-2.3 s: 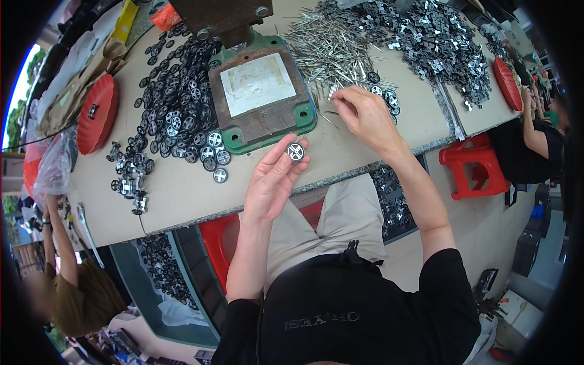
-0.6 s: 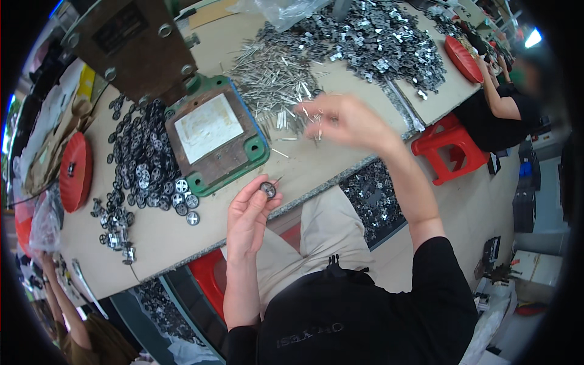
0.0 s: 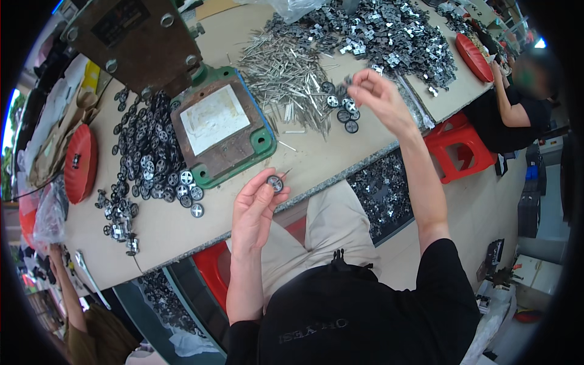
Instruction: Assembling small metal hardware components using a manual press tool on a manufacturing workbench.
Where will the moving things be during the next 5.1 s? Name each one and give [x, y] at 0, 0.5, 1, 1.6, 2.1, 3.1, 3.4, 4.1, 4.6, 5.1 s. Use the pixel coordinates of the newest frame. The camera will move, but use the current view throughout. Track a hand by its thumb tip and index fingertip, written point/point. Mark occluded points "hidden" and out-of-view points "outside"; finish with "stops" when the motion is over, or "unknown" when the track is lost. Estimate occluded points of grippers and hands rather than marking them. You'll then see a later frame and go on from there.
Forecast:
black wheel with silver spokes: [275, 184] [277, 184] [276, 184] [285, 190] stops
thin metal axle pin: [285, 174] [292, 177] [292, 178] [295, 182] [296, 183] [294, 180] [298, 183] [292, 179] [295, 182] [298, 179]
small black and silver chassis piece: [350, 82] [310, 163] [306, 160] [304, 159] [305, 163] [302, 160] [296, 174] [286, 179] stops
black wheel with silver spokes: [351, 127] [351, 127] [351, 127] [351, 127] [351, 127] [351, 127] [351, 127] [351, 127] [346, 133] [305, 166]
left hand: [267, 187]/[270, 169] [277, 189]/[272, 170] [279, 192]/[272, 171] [288, 197]/[278, 177] [286, 196]/[279, 178] [280, 195]/[277, 179] [285, 196]/[278, 179] [275, 194]/[276, 178] [280, 194]/[281, 179] [283, 194]/[282, 176]
right hand: [352, 91]/[349, 87] [314, 152]/[301, 147] [310, 164]/[296, 145] [303, 174]/[293, 144] [305, 176]/[297, 149] [306, 171]/[297, 147] [301, 185]/[293, 166] [317, 162]/[308, 146] [344, 136]/[348, 129] [315, 171]/[308, 158]

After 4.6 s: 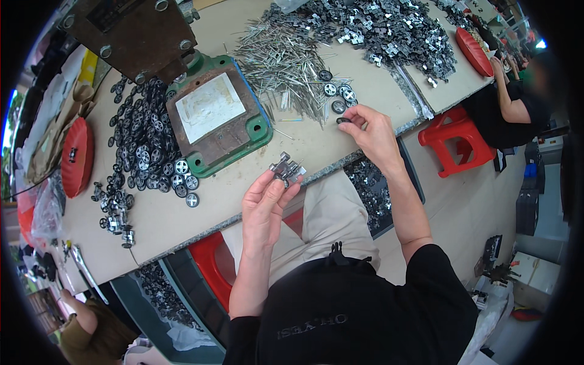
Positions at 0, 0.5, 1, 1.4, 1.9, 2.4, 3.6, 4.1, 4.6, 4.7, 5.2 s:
black wheel with silver spokes: [281, 182] [281, 181] hidden hidden hidden hidden [192, 114] [212, 98] hidden hidden hidden
small black and silver chassis piece: [287, 170] [287, 168] [285, 168] [283, 168] [282, 171] [272, 176] [180, 112] [201, 96] hidden hidden hidden
black wheel with silver spokes: [344, 121] [301, 154] [300, 151] [301, 157] [299, 160] [281, 174] [179, 103] [201, 88] hidden hidden hidden
right hand: [342, 125]/[346, 118] [312, 159]/[305, 147] [312, 157]/[306, 144] [310, 168]/[307, 154] [302, 168]/[299, 165] [294, 179]/[290, 169] unknown

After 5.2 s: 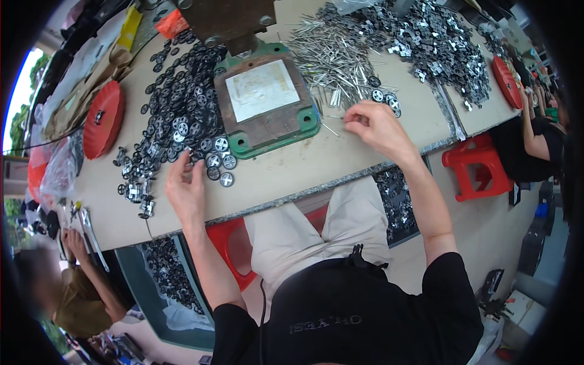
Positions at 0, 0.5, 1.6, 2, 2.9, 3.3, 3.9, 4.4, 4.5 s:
black wheel with silver spokes: [196, 157] [300, 159] [319, 161] [315, 158] [321, 161] [324, 162] [325, 162] [327, 167] [325, 168]
thin metal axle pin: hidden hidden [324, 154] [324, 151] [334, 156] [342, 156] [341, 157] [343, 162] [341, 162]
small black and silver chassis piece: hidden hidden hidden hidden [397, 111] [363, 141] [362, 140] [364, 151] [362, 149]
left hand: [199, 163]/[188, 151] [288, 163]/[295, 142] [311, 163]/[312, 142] [306, 159]/[314, 143] [314, 164]/[319, 145] [322, 169]/[321, 147] [325, 170]/[321, 150] stops
right hand: [352, 124]/[350, 120] [347, 128]/[346, 121] [332, 157]/[331, 151] [362, 126]/[355, 116] [391, 122]/[394, 105] [358, 157]/[358, 130] [355, 157]/[358, 132] [356, 166]/[362, 151] [354, 165]/[361, 153]

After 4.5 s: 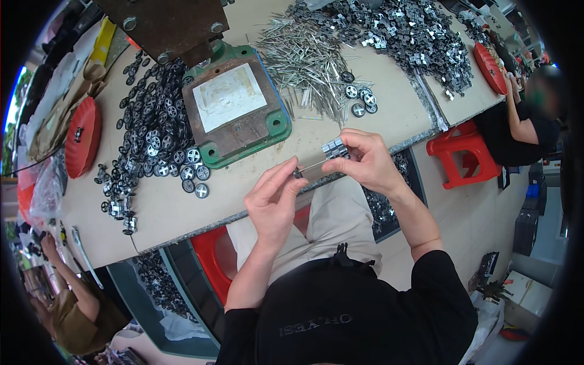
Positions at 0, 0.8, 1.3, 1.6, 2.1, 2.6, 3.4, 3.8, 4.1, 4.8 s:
black wheel with silver spokes: [297, 172] [302, 171] [296, 170] [296, 171] [294, 170] [296, 174] [228, 91] [232, 86] [230, 89] hidden
small black and silver chassis piece: [335, 150] [313, 162] [308, 160] [308, 160] [305, 163] [302, 166] [218, 85] [222, 80] [220, 85] hidden
black wheel with silver spokes: [358, 109] [358, 109] [357, 115] [328, 148] [324, 154] [314, 160] [221, 75] [225, 70] [224, 78] hidden
left hand: [299, 178]/[292, 158] [295, 173]/[299, 156] [286, 168]/[297, 156] [289, 171]/[295, 155] [294, 174]/[293, 158] [300, 174]/[289, 146] [225, 87]/[216, 79] [225, 87]/[215, 80] [224, 91]/[214, 85] [127, 157]/[113, 151]
right hand: [327, 167]/[334, 154] [322, 163]/[318, 150] [360, 122]/[356, 104] [333, 156]/[319, 136] [328, 163]/[317, 149] [317, 168]/[317, 157] unknown

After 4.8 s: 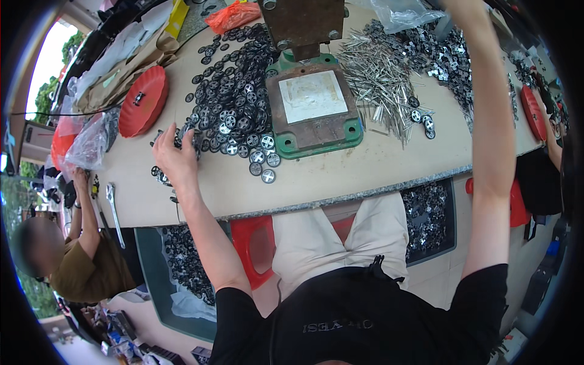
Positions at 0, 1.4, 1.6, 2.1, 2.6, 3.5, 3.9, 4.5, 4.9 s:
thin metal axle pin: hidden [352, 154] [352, 155] [355, 156] hidden hidden hidden [362, 156] [366, 158]
small black and silver chassis piece: hidden hidden hidden hidden hidden hidden [425, 94] [400, 130] [381, 143]
left hand: [194, 129]/[181, 120] [337, 163]/[346, 146] [337, 165]/[346, 147] [339, 163]/[348, 146] [337, 161]/[345, 147] [334, 163]/[341, 147] [335, 164]/[342, 148] [346, 164]/[350, 149] [349, 167]/[352, 151]
right hand: outside [360, 150]/[356, 145] [362, 149]/[358, 144] [362, 160]/[359, 153] [412, 101]/[416, 99] [433, 98]/[434, 94] [419, 100]/[429, 97] [412, 123]/[404, 127] [391, 141]/[385, 139]

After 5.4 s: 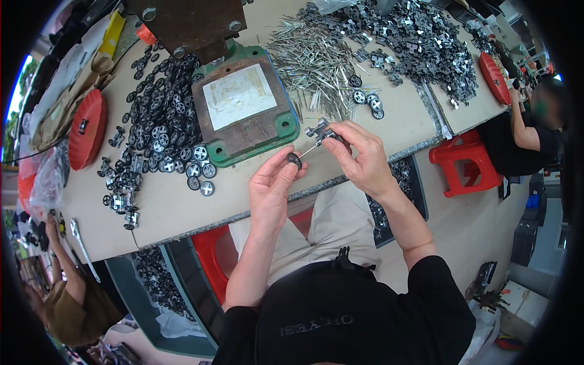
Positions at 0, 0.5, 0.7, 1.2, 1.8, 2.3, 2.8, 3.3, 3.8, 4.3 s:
small black and silver chassis piece: [322, 132] [320, 140] [308, 155] [305, 155] [298, 157] [301, 158] [302, 154] [303, 155] [302, 155] [307, 159]
black wheel with silver spokes: [355, 81] [355, 81] [355, 81] [355, 81] [355, 81] [360, 79] [327, 131] [325, 137] [319, 142] [329, 152]
left hand: [290, 166]/[291, 147] [294, 171]/[290, 151] [301, 175]/[293, 154] [292, 170]/[297, 153] [286, 168]/[290, 146] [287, 167]/[291, 146] [290, 166]/[293, 145] [291, 168]/[293, 146] [292, 168]/[294, 146] [296, 169]/[299, 148]
right hand: [328, 139]/[327, 130] [327, 147]/[323, 139] [316, 162]/[310, 157] [335, 138]/[332, 133] [391, 91]/[398, 82] [356, 79]/[359, 73] [330, 141]/[325, 129] [329, 145]/[321, 134] [327, 149]/[321, 136] [335, 159]/[331, 140]

